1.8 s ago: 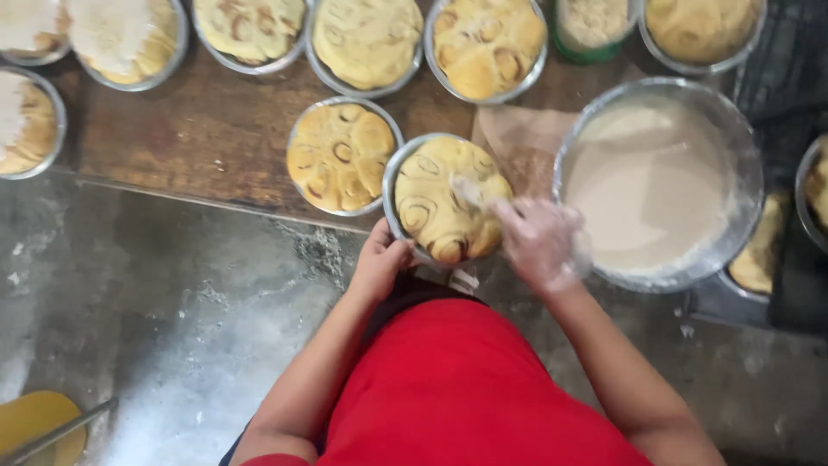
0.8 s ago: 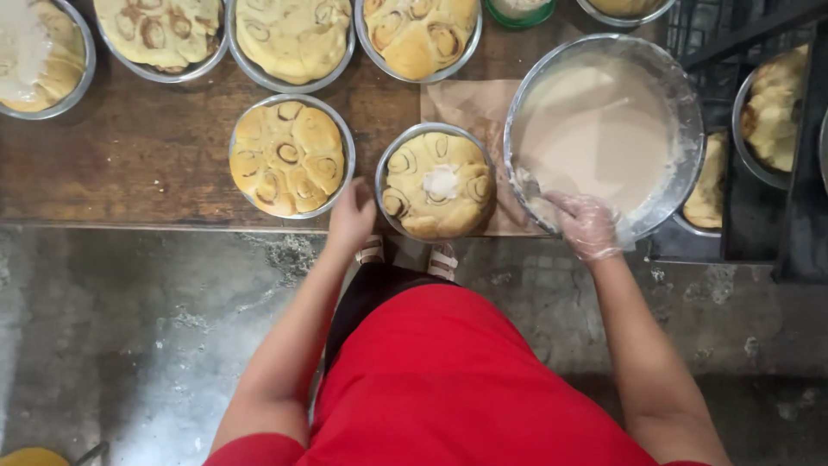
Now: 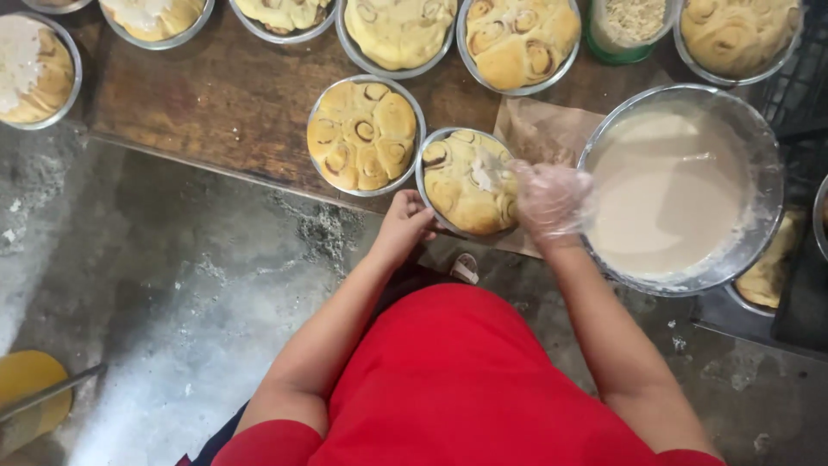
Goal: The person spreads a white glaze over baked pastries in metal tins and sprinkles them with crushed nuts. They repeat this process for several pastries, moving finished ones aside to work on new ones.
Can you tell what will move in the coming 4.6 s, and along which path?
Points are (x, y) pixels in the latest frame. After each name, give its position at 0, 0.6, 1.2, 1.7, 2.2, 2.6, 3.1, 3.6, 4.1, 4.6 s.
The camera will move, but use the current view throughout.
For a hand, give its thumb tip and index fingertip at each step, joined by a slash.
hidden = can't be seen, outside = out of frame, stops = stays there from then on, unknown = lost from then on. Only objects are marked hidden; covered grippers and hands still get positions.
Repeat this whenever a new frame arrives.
round metal tin of swirl pastry: (470, 181) (487, 197) (496, 181) (491, 175) (483, 170) (484, 175) (472, 169) (476, 174) (478, 176) (469, 169)
metal spoon: (502, 168) (509, 200) (600, 226) (518, 174) (513, 178) (623, 215) (590, 225) (489, 189) (494, 184) (499, 206)
round metal tin of golden swirl pastry: (365, 135) (365, 135) (365, 135) (365, 135) (365, 135) (365, 135) (306, 99) (321, 102) stops
left hand: (429, 207)/(424, 196) (442, 178)/(439, 172) (429, 202)/(423, 193) (468, 210)/(468, 192) (486, 222)/(486, 206) (442, 207)/(443, 191) (386, 198)/(383, 185) (454, 214)/(456, 193) (464, 216)/(465, 193) (447, 199)/(446, 179)
right hand: (522, 170)/(515, 173) (530, 227)/(519, 212) (622, 254)/(615, 238) (541, 214)/(530, 202) (530, 212)/(524, 193) (650, 240)/(639, 227) (611, 253)/(606, 236) (524, 219)/(514, 209) (519, 214)/(506, 202) (522, 226)/(512, 216)

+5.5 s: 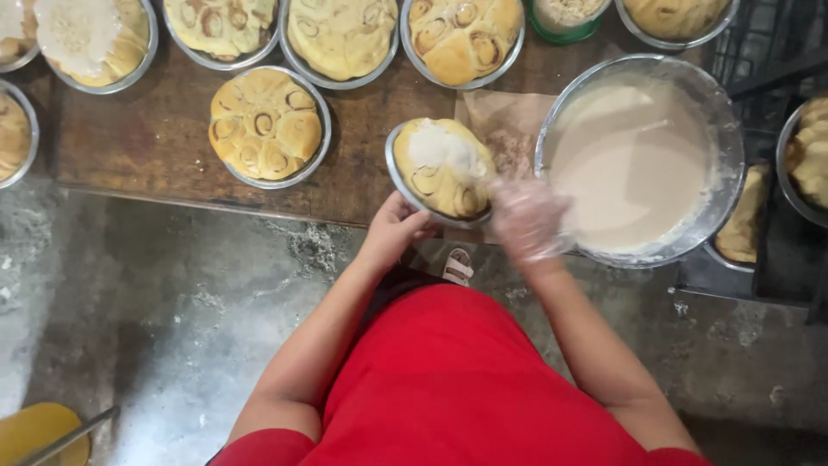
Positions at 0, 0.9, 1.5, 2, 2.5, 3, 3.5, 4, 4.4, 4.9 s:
round metal tin of swirl pastry: (441, 172) (432, 176) (441, 171) (442, 172) (427, 170) (427, 170) (424, 171) (445, 171) (448, 172) (442, 168)
metal spoon: (474, 177) (577, 220) (466, 183) (541, 186) (576, 184) (570, 211) (557, 209) (469, 176) (468, 171) (476, 188)
left hand: (424, 213)/(426, 196) (373, 198)/(372, 190) (423, 210)/(425, 192) (418, 212)/(421, 192) (401, 210)/(402, 192) (400, 209)/(401, 192) (400, 212)/(399, 194) (427, 207)/(428, 190) (440, 207)/(440, 190) (420, 198)/(422, 182)
right hand: (500, 200)/(491, 188) (596, 225)/(586, 215) (488, 211)/(475, 193) (573, 216)/(572, 216) (605, 196)/(598, 188) (593, 233)/(583, 224) (585, 237)/(575, 226) (505, 207)/(495, 192) (493, 199)/(478, 179) (503, 204)/(486, 192)

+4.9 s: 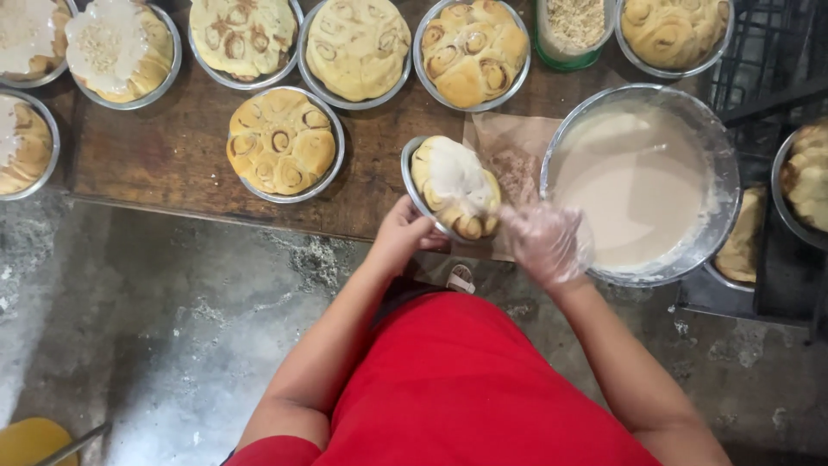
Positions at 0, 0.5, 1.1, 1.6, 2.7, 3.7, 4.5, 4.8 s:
round metal tin of swirl pastry: (452, 189) (456, 200) (451, 204) (446, 185) (414, 192) (396, 187) stops
metal spoon: (486, 208) (473, 206) (532, 231) (557, 216) (579, 248) (574, 207) (587, 200) (565, 204)
left hand: (432, 217)/(433, 201) (423, 212)/(428, 198) (397, 202)/(399, 197) (420, 234)/(420, 220) (373, 231)/(371, 223) (349, 225)/(344, 219) stops
right hand: (513, 224)/(496, 212) (498, 228)/(481, 222) (560, 255)/(554, 251) (576, 245)/(569, 229) (615, 260)/(594, 251) (593, 222)/(587, 219) (608, 221)/(607, 218) (577, 227)/(573, 216)

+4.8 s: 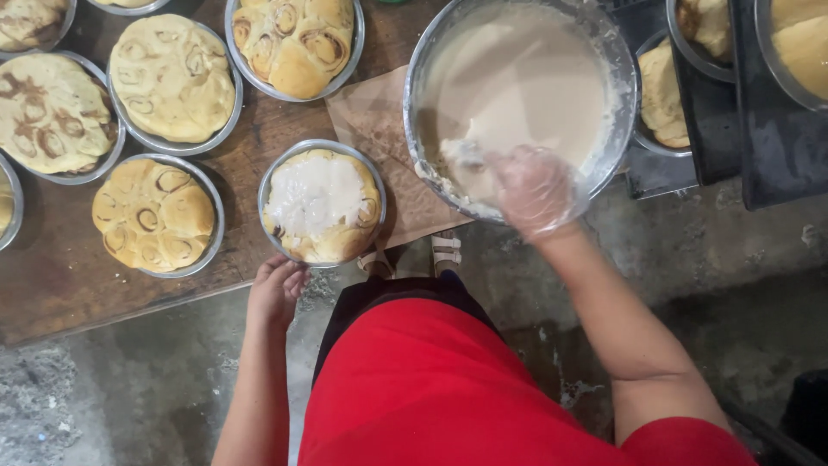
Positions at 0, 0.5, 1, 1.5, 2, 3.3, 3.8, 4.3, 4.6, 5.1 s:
metal spoon: (472, 157) (513, 134) (526, 146) (483, 197) (454, 176) (477, 199) (473, 177) (474, 186) (443, 129) (460, 177)
left hand: (290, 264)/(286, 257) (290, 265)/(287, 257) (285, 267)/(281, 258) (290, 266)/(287, 259) (293, 267)/(290, 262) (306, 260)/(302, 256) (303, 262)/(297, 259) (306, 261)/(301, 257) (304, 261)/(300, 257) (311, 260)/(308, 254)
right hand: (495, 177)/(487, 165) (532, 160)/(526, 150) (558, 161)/(546, 155) (500, 204)/(494, 193) (474, 193)/(472, 181) (504, 198)/(491, 198) (503, 181)/(492, 173) (497, 193)/(485, 189) (464, 149)/(462, 137) (480, 190)/(474, 179)

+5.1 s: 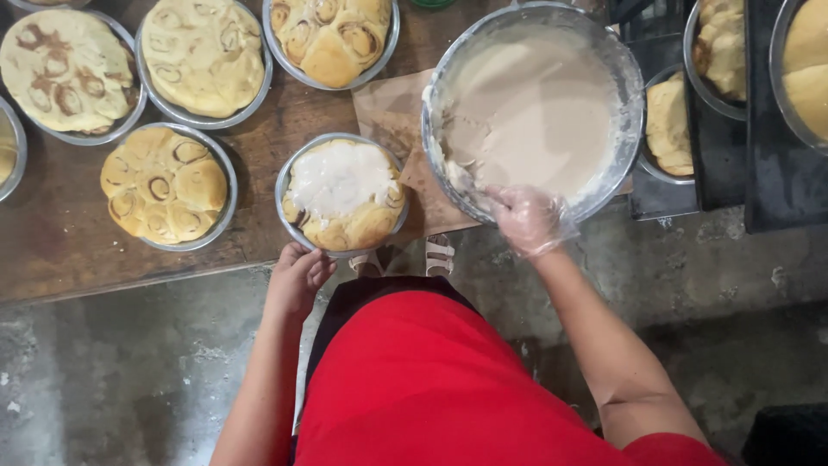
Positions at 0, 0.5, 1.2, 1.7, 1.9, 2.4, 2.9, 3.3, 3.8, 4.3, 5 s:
round metal tin of swirl pastry: (342, 193) (329, 193) (325, 203) (340, 195) (340, 202) (340, 202) (340, 202) (341, 203) (342, 198) (356, 188) (375, 172)
metal spoon: (474, 186) (365, 202) (359, 193) (533, 200) (499, 198) (482, 139) (381, 202) (375, 192) (370, 189) (377, 196) (515, 178)
left hand: (315, 251)/(311, 245) (337, 240)/(331, 228) (335, 238)/(330, 222) (324, 236)/(314, 222) (434, 228)/(440, 204) (449, 189)/(443, 151) (348, 259)/(345, 247) (360, 243)/(354, 234) (360, 231)/(352, 215) (346, 224)/(340, 202) (359, 234)/(358, 221)
right hand: (491, 201)/(486, 190) (393, 223)/(387, 219) (374, 200)/(379, 202) (558, 204)/(547, 201) (526, 211)/(514, 203) (503, 168)/(498, 156) (411, 208)/(403, 204) (399, 201)/(395, 195) (404, 196)/(391, 191) (408, 201)/(392, 197) (540, 197)/(533, 183)

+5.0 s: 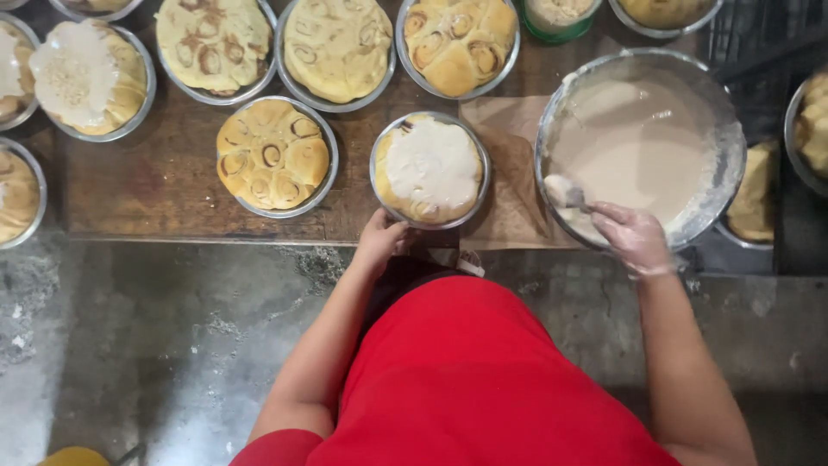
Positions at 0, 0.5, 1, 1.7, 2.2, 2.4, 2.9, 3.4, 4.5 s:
round metal tin of swirl pastry: (430, 170) (436, 177) (426, 161) (426, 161) (426, 161) (426, 161) (426, 161) (426, 161) (421, 144)
metal spoon: (571, 197) (470, 184) (559, 163) (602, 239) (536, 228) (529, 228) (549, 203) (571, 176) (434, 158)
left hand: (406, 223)/(405, 212) (422, 218)/(419, 199) (392, 214)/(385, 208) (485, 233)/(485, 226) (485, 228)/(487, 216) (481, 225)/(484, 209) (467, 234)/(473, 230) (416, 212)/(417, 205) (422, 184)/(423, 178)
right hand: (592, 218)/(586, 205) (488, 192)/(478, 188) (588, 194)/(580, 186) (601, 275)/(609, 272) (554, 247)/(552, 251) (549, 243)/(543, 247) (616, 224)/(615, 232) (595, 200)/(590, 190) (468, 190)/(447, 162)

